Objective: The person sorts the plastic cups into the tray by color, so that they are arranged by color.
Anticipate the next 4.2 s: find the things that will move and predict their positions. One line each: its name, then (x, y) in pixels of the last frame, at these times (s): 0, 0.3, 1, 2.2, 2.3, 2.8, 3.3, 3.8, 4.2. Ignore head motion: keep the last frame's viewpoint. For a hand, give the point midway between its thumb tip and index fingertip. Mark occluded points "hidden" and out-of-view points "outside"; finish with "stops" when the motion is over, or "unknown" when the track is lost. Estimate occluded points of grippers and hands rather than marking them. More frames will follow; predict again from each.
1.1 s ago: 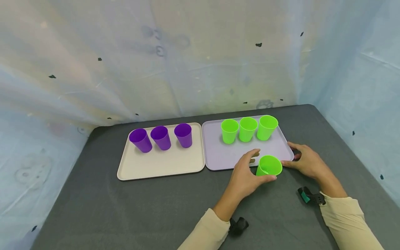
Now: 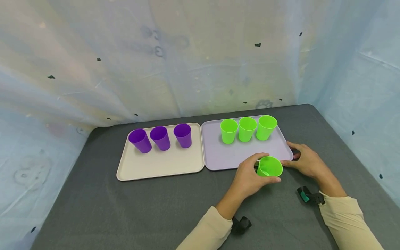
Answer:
green plastic cup: (269, 169) (264, 165) (240, 160) (215, 147) (214, 145) (213, 141) (212, 139) (211, 135) (211, 134)
left hand: (273, 167) (268, 164) (243, 157) (216, 142) (215, 140) (214, 137) (213, 134) (211, 129) (211, 129)

